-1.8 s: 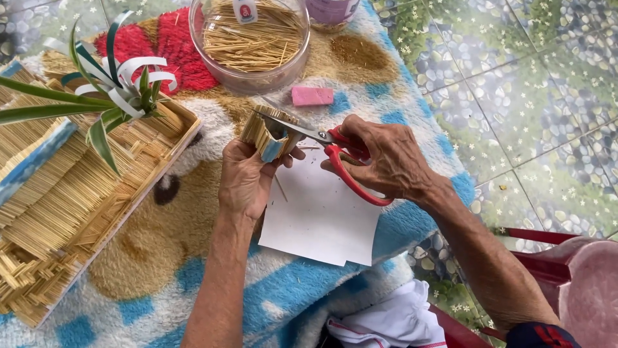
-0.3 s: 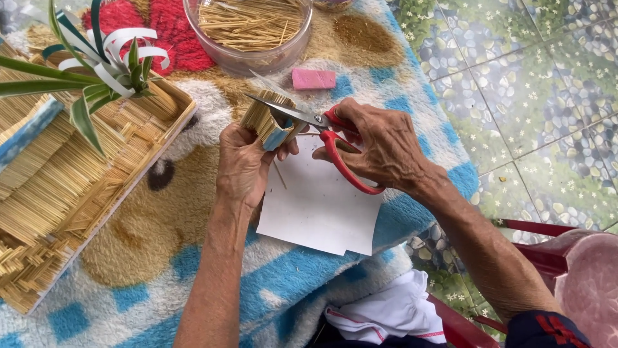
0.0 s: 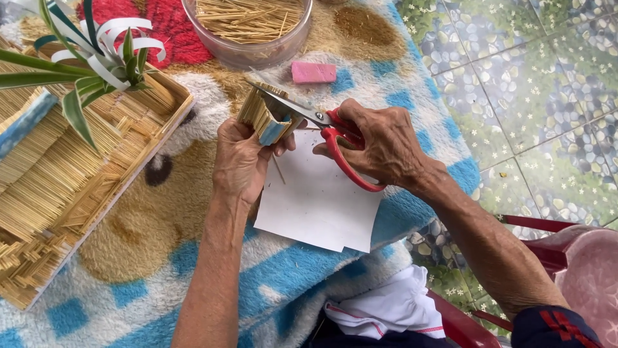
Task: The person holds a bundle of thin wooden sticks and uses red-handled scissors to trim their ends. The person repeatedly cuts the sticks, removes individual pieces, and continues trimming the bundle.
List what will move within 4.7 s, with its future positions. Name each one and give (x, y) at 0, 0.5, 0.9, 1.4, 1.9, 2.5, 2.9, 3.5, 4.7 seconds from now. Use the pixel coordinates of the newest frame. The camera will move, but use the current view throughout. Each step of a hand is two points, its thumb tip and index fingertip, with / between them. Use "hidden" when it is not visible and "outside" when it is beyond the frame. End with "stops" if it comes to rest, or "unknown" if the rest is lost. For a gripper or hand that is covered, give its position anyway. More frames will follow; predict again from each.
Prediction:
red-handled scissors: (333, 133) (333, 127) (331, 128) (329, 126) (325, 127) (326, 125) (326, 126) (326, 124) (317, 123)
left hand: (279, 119)/(286, 120) (266, 108)/(282, 107) (268, 111)/(286, 111) (264, 107)/(268, 99) (262, 109)/(271, 105) (267, 110)/(276, 107) (272, 112)/(277, 106) (278, 114)/(280, 111) (275, 108)/(261, 96)
right hand: (322, 154)/(332, 126) (319, 154)/(335, 121) (317, 150)/(328, 121) (317, 150)/(330, 122) (311, 146)/(325, 122) (305, 150)/(322, 120) (308, 145)/(327, 125) (304, 146)/(323, 123) (295, 158)/(321, 126)

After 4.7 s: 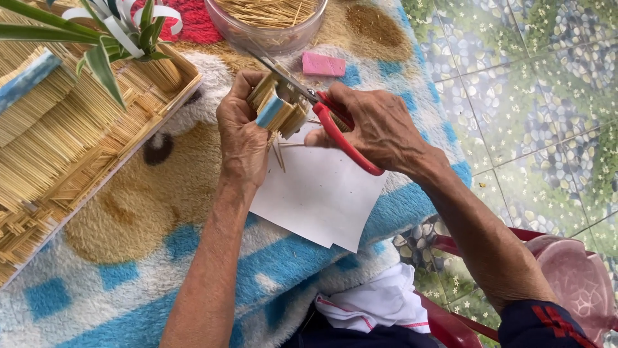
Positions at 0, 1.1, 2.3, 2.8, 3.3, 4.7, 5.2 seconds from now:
red-handled scissors: (328, 113) (337, 120) (336, 122) (334, 120) (338, 122) (380, 100) (399, 87)
wooden stick bundle with blue strip: (279, 106) (287, 111) (285, 112) (291, 116) (289, 115) (289, 109) (277, 90)
left hand: (290, 93)/(276, 81) (296, 103)/(286, 92) (284, 104)/(286, 97) (300, 111)/(296, 100) (299, 111)/(295, 100) (297, 106)/(295, 96) (284, 95)/(276, 76)
right hand: (304, 146)/(329, 117) (314, 143)/(338, 124) (312, 141)/(343, 131) (321, 125)/(337, 120) (318, 126)/(341, 124) (364, 110)/(372, 105) (381, 108)/(399, 88)

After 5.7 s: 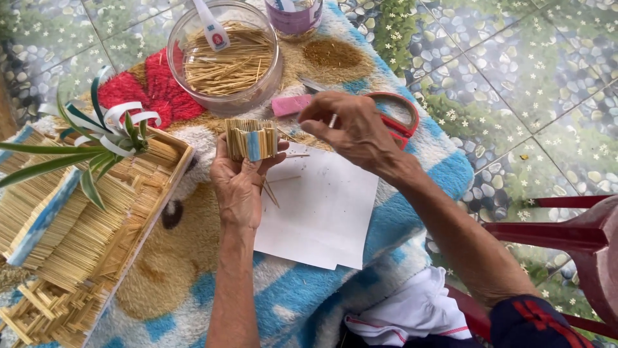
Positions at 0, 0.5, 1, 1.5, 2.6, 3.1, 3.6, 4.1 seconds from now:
wooden stick bundle with blue strip: (251, 140) (244, 143) (251, 145) (259, 140) (271, 149) stops
thin wooden stick: (296, 156) (283, 159) (289, 107) (290, 110) (290, 117) (287, 122) (288, 122) (282, 132)
left hand: (256, 147)/(247, 129) (243, 147)/(235, 135) (251, 150)/(244, 140) (259, 154)/(256, 129) (280, 158)/(270, 135) (279, 160)/(270, 132) (279, 158)/(270, 132) (278, 159)/(265, 135)
right hand: (305, 126)/(303, 124) (287, 161)/(296, 155) (296, 111)/(287, 100) (301, 90)/(305, 84) (300, 97)/(305, 94) (294, 104)/(300, 101) (295, 104)/(301, 100) (281, 119)/(287, 117)

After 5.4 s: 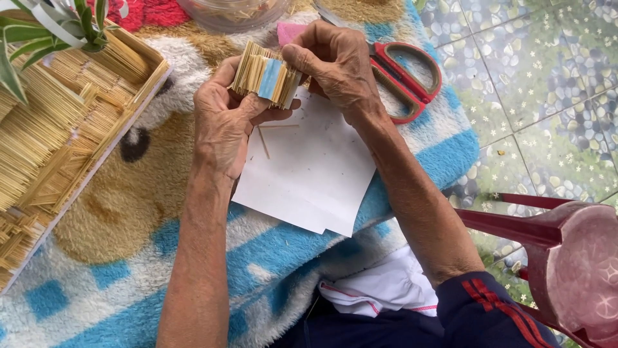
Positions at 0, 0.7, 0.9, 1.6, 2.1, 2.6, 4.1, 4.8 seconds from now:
wooden stick bundle with blue strip: (267, 76) (278, 69) (279, 69) (280, 71) (283, 75) (280, 72) (274, 77) (273, 78)
left hand: (275, 88)/(265, 57) (286, 106)/(279, 51) (287, 104)/(278, 51) (287, 97)/(278, 57) (287, 102)/(279, 58) (288, 95)/(278, 58) (276, 87)/(270, 62) (272, 92)/(270, 60)
right hand: (283, 47)/(291, 59) (296, 39)/(300, 52) (296, 37)/(303, 54) (298, 38)/(301, 52) (295, 44)/(302, 53) (294, 40)/(302, 52) (295, 41)/(303, 54) (298, 36)/(305, 52)

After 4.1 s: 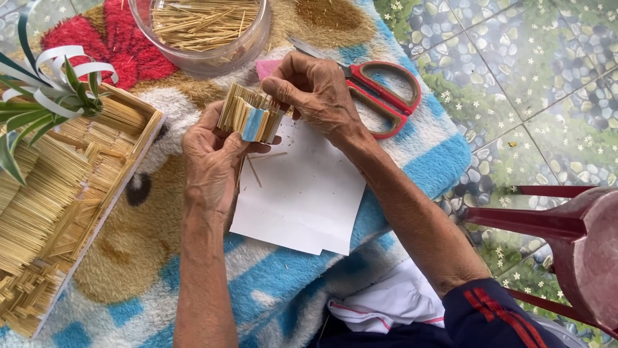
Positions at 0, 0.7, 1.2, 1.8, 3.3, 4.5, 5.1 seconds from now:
red-handled scissors: (369, 91) (369, 91) (369, 91) (369, 91) (369, 91) (361, 112) (313, 121)
wooden stick bundle with blue strip: (251, 115) (251, 116) (248, 117) (244, 114) (237, 112) (225, 106) (231, 119)
left hand: (253, 125)/(247, 102) (250, 130)/(246, 100) (243, 129)/(242, 98) (239, 129)/(237, 93) (246, 127)/(229, 92) (234, 124)/(216, 86) (234, 137)/(227, 104)
right hand: (265, 81)/(275, 91) (266, 78)/(277, 89) (263, 89)/(273, 97) (260, 92)/(272, 97) (264, 77)/(267, 86) (349, 125)/(359, 107) (302, 159)/(308, 93)

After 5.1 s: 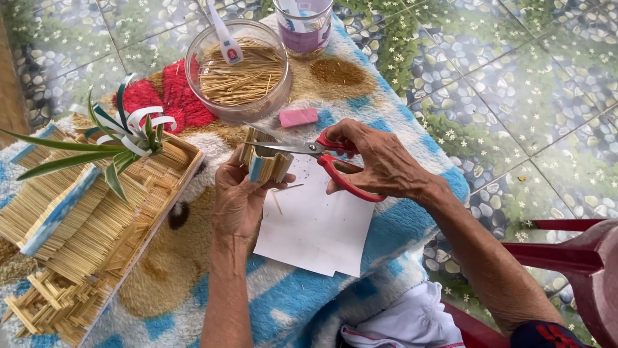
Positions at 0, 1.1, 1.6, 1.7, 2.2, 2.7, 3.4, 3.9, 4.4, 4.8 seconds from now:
red-handled scissors: (330, 159) (328, 160) (342, 151) (353, 133) (379, 145) stops
wooden stick bundle with blue strip: (265, 159) (270, 163) (266, 160) (267, 157) (269, 153) (277, 155) (284, 156) (285, 138) (285, 129) (304, 116)
left hand: (267, 173)/(262, 147) (272, 181)/(271, 160) (271, 179)/(268, 158) (271, 174)/(267, 152) (275, 165)/(268, 147) (269, 164)/(273, 149) (267, 156)/(270, 145) (248, 155)/(258, 147) (246, 153)/(260, 149) (274, 163)/(271, 164)
right hand: (321, 190)/(326, 138) (322, 174)/(323, 143) (341, 162)/(351, 146) (354, 142)/(366, 129) (298, 145)/(298, 141) (297, 137)/(289, 127) (300, 141)/(297, 139) (304, 140)/(300, 137) (304, 131)/(302, 132) (319, 103)/(321, 105)

